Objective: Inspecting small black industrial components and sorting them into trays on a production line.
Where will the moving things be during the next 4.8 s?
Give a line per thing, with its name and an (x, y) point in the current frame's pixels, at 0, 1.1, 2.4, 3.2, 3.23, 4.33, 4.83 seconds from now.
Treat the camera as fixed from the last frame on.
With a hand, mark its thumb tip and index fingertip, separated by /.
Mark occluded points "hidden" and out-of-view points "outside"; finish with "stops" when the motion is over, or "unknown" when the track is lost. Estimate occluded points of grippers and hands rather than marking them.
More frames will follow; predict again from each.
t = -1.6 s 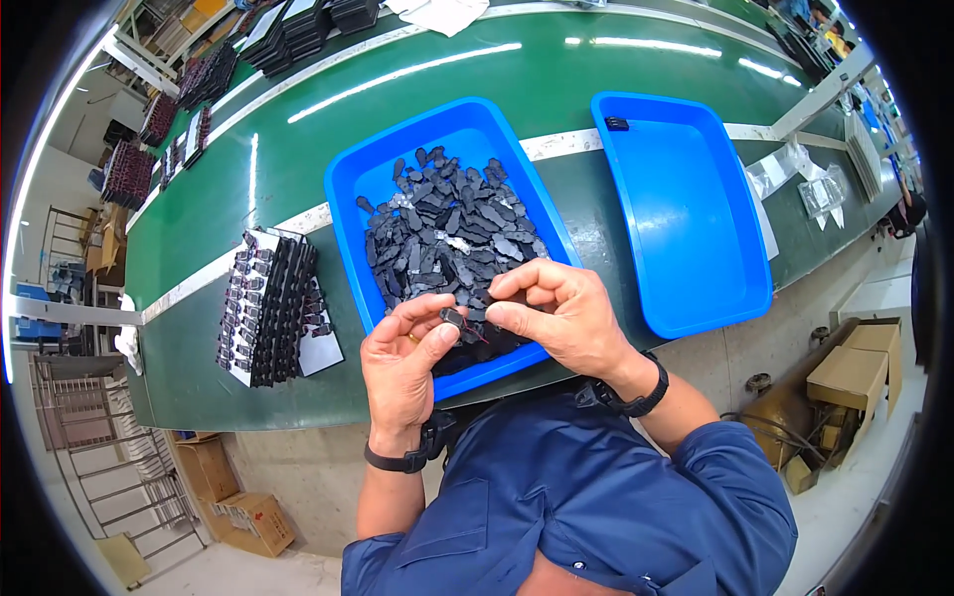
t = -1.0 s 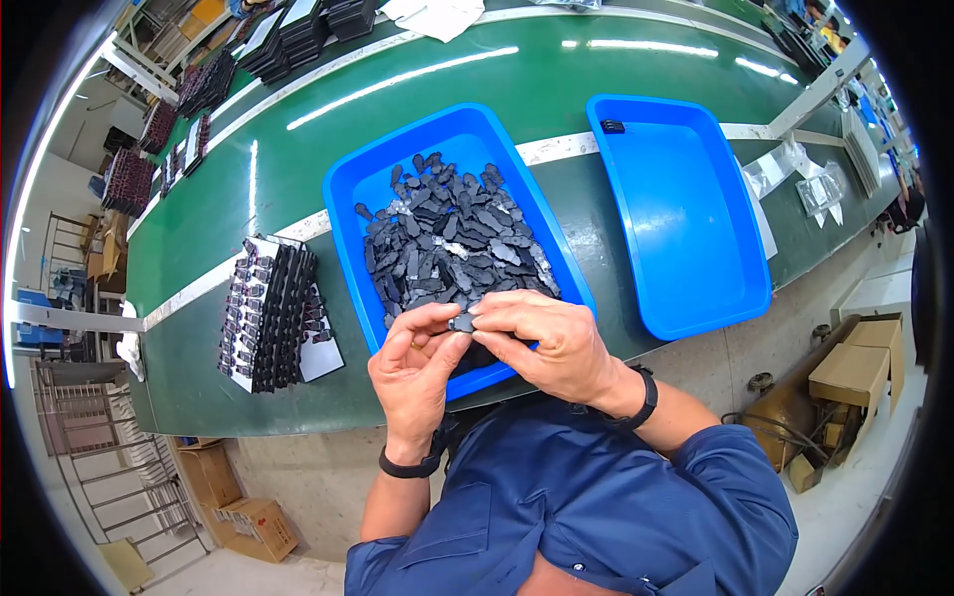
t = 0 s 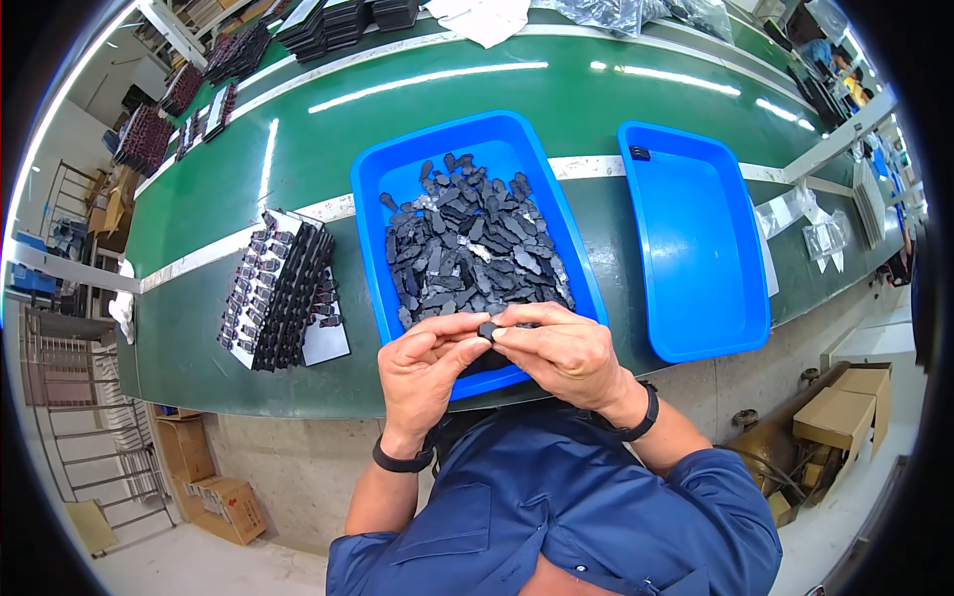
small black component: (487, 331) (496, 340) (499, 356) (485, 369) (486, 369) (490, 373) (497, 367)
left hand: (480, 343)/(474, 315) (484, 355)/(477, 334) (493, 373)/(476, 343) (471, 373)/(460, 355) (472, 373)/(462, 356) (477, 384)/(461, 366) (481, 374)/(475, 362)
right hand: (501, 349)/(500, 333) (502, 354)/(508, 335) (505, 365)/(511, 346) (499, 389)/(502, 372) (500, 389)/(503, 373) (506, 389)/(516, 387) (508, 382)/(508, 378)

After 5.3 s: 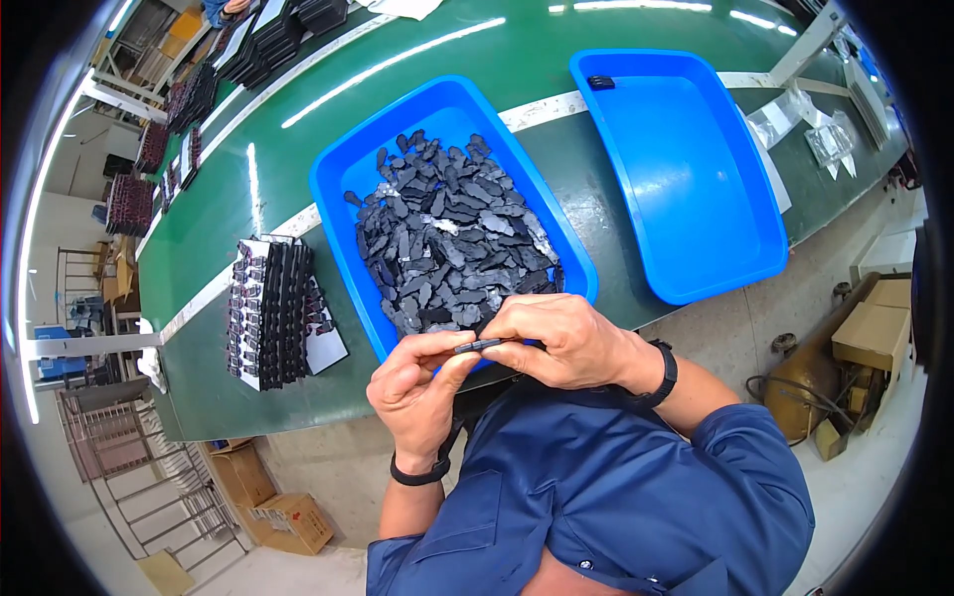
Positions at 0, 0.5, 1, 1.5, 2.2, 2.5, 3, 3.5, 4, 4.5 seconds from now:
small black component: (479, 346) (468, 348) (465, 347) (460, 343) (466, 357) (470, 358) (471, 363) (475, 366) (472, 368) (470, 356)
left hand: (469, 352)/(458, 344) (462, 356)/(447, 382) (454, 353)/(441, 385) (448, 352)/(437, 383) (446, 361)/(423, 394) (452, 361)/(428, 392) (460, 367)/(447, 395) (475, 370)/(465, 391) (480, 371)/(450, 401) (471, 362)/(451, 393)
right hand: (494, 355)/(491, 343) (484, 364)/(488, 351) (472, 364)/(486, 349) (465, 359)/(481, 348) (469, 376)/(462, 354) (472, 379)/(466, 360) (484, 371)/(506, 365) (500, 364)/(525, 364) (495, 366)/(517, 365) (490, 363)/(510, 361)

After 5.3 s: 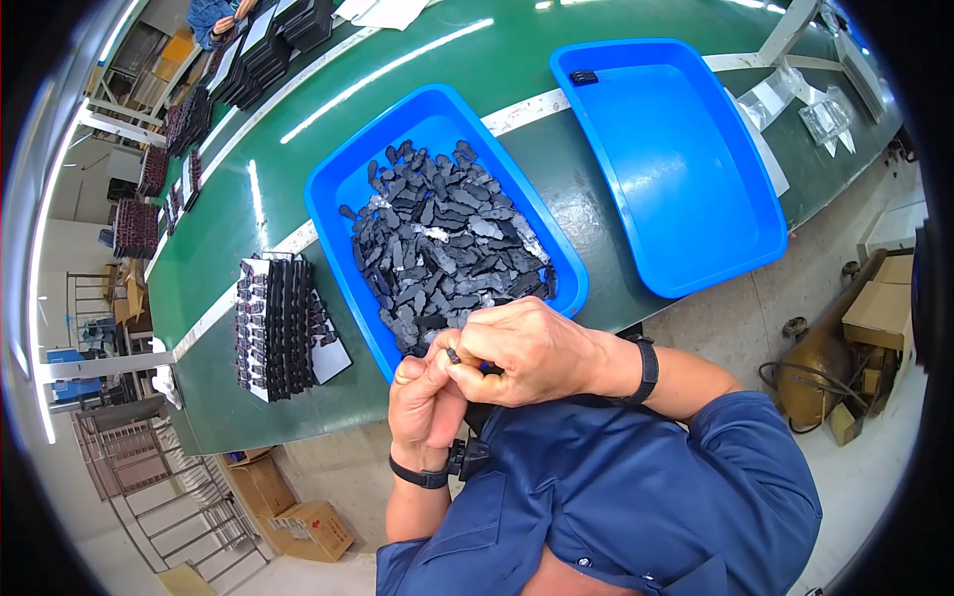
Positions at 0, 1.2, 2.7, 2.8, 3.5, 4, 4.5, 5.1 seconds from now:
small black component: (455, 356) (450, 341) (499, 337) (510, 328) (587, 85) (605, 81) (585, 84) (585, 84)
left hand: (442, 365)/(422, 379) (439, 348)/(425, 375) (491, 349)/(485, 350) (496, 344)/(490, 337) (479, 340)/(463, 356) (481, 337)/(473, 352) (416, 346)/(416, 358) (368, 349)/(371, 367)
right hand: (459, 366)/(484, 364) (459, 361)/(461, 341) (518, 345)/(522, 328) (534, 321)/(539, 309) (594, 89)/(597, 84) (602, 85)/(602, 78) (612, 89)/(605, 77) (447, 277)/(450, 264)

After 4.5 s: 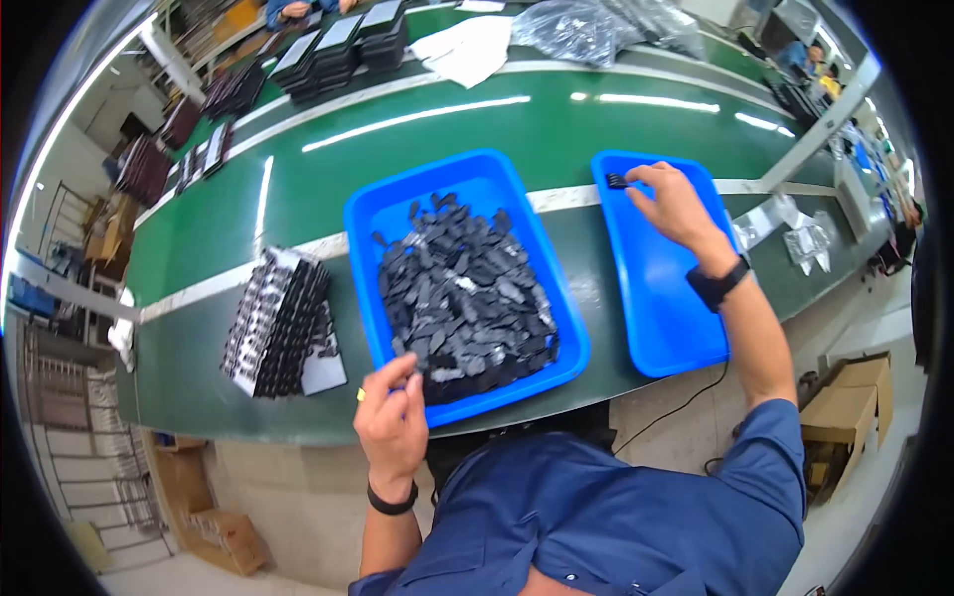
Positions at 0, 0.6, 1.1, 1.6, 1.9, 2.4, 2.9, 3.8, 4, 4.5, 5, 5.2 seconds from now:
flat black oblong pad: hidden hidden hidden (486, 346) (485, 360) (479, 357) (473, 354) (462, 359) (464, 357) (461, 353) (467, 353) (472, 355)
small black wired component: hidden hidden hidden hidden (233, 369) (241, 376) (418, 359) (451, 360) (454, 358) (456, 356) (464, 355) (469, 358)
left hand: (419, 380)/(416, 392) (365, 374)/(363, 392) (315, 385)/(314, 401) (238, 379)/(219, 370) (240, 374)/(224, 363) (262, 385)/(239, 375) (429, 375)/(407, 379) (463, 380)/(446, 385) (465, 380)/(452, 370) (464, 377)/(448, 347) (467, 376)/(457, 401) (468, 378)/(463, 393)
right hand: (632, 195)/(628, 184) (460, 325)/(464, 314) (450, 317)/(457, 309) (483, 355)/(489, 341) (484, 377)/(487, 357) (481, 360)/(481, 356) (478, 363)/(468, 350) (469, 360)/(465, 359) (469, 358)/(465, 358) (470, 354)/(471, 354) (473, 361)/(475, 354) (480, 363)/(486, 338)

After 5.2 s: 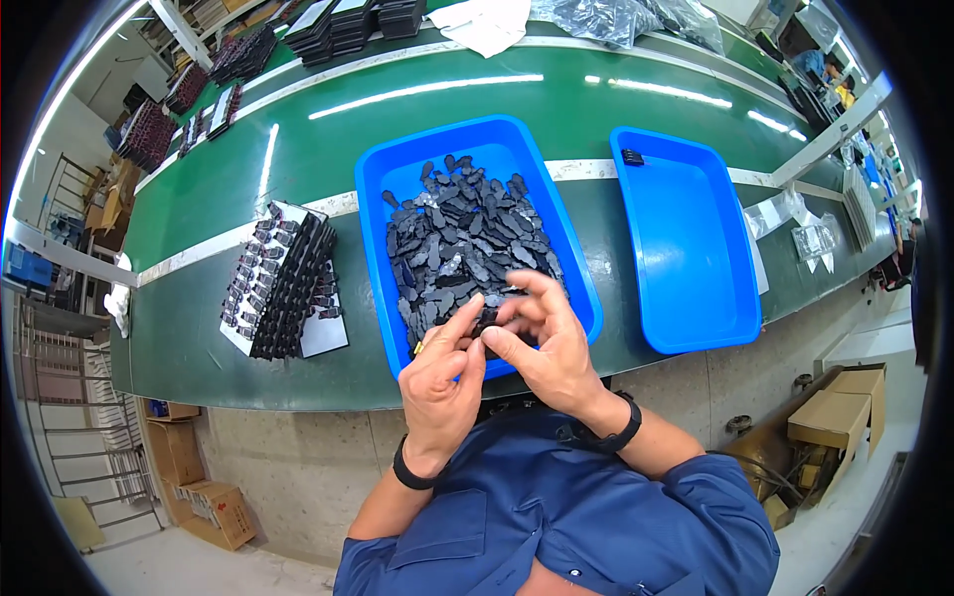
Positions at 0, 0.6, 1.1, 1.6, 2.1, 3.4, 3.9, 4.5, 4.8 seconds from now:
flat black oblong pad: (486, 317) (495, 349) (499, 350) (503, 352) (499, 351) (495, 356) (496, 358) (508, 364) (498, 364)
small black wired component: (483, 320) (495, 352) (499, 352) (502, 353) (499, 353) (495, 358) (496, 359) (508, 367) (497, 367)
left hand: (481, 342)/(474, 357) (490, 359)/(480, 334) (488, 367)/(476, 336) (492, 366)/(483, 339) (482, 359)/(469, 385) (486, 368)/(479, 346) (486, 367)/(481, 353) (488, 372)/(475, 389) (477, 371)/(468, 386)
right hand: (494, 327)/(501, 301) (514, 361)/(505, 341) (517, 360)/(514, 338) (519, 362)/(519, 341) (515, 362)/(517, 340) (511, 362)/(516, 347) (511, 367)/(516, 349) (513, 378)/(515, 357) (506, 387)/(506, 357)

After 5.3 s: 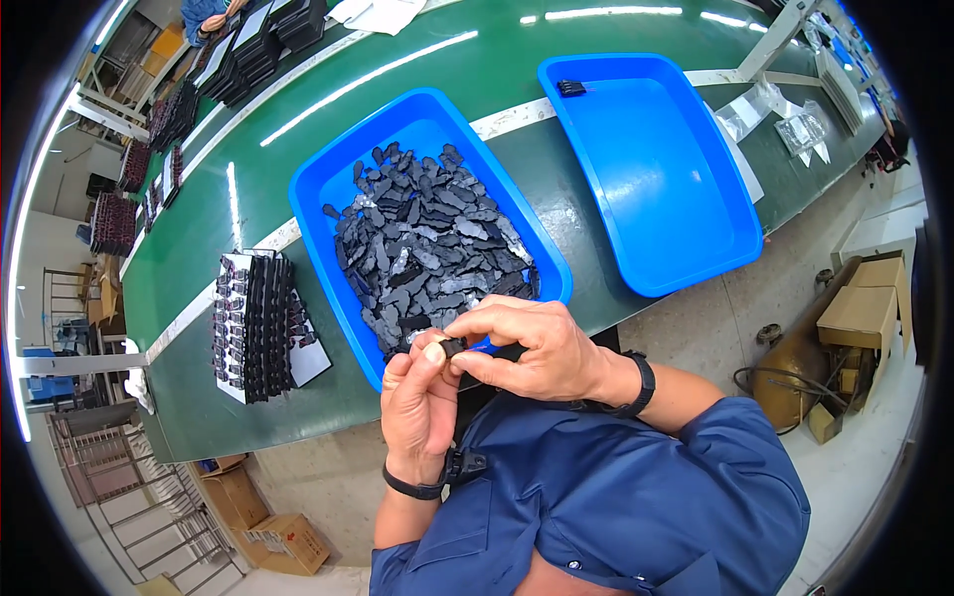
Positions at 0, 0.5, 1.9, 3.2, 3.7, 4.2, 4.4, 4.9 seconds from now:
flat black oblong pad: (452, 347) (457, 342) (467, 355) (487, 364) (496, 381) (497, 377) (488, 357) (479, 346)
small black wired component: (452, 349) (457, 343) (467, 357) (487, 365) (496, 382) (497, 378) (488, 358) (479, 348)
left hand: (433, 352)/(414, 354) (445, 352)/(438, 341) (451, 366)/(425, 361) (479, 368)/(476, 398) (496, 394)/(472, 419) (491, 389)/(468, 414) (488, 370)/(467, 399) (460, 328)/(429, 365)
right hand: (466, 364)/(453, 331) (472, 353)/(458, 328) (490, 343)/(485, 338) (503, 370)/(520, 364) (513, 381)/(519, 376) (516, 376)/(517, 370) (507, 359)/(516, 359) (492, 326)/(502, 350)

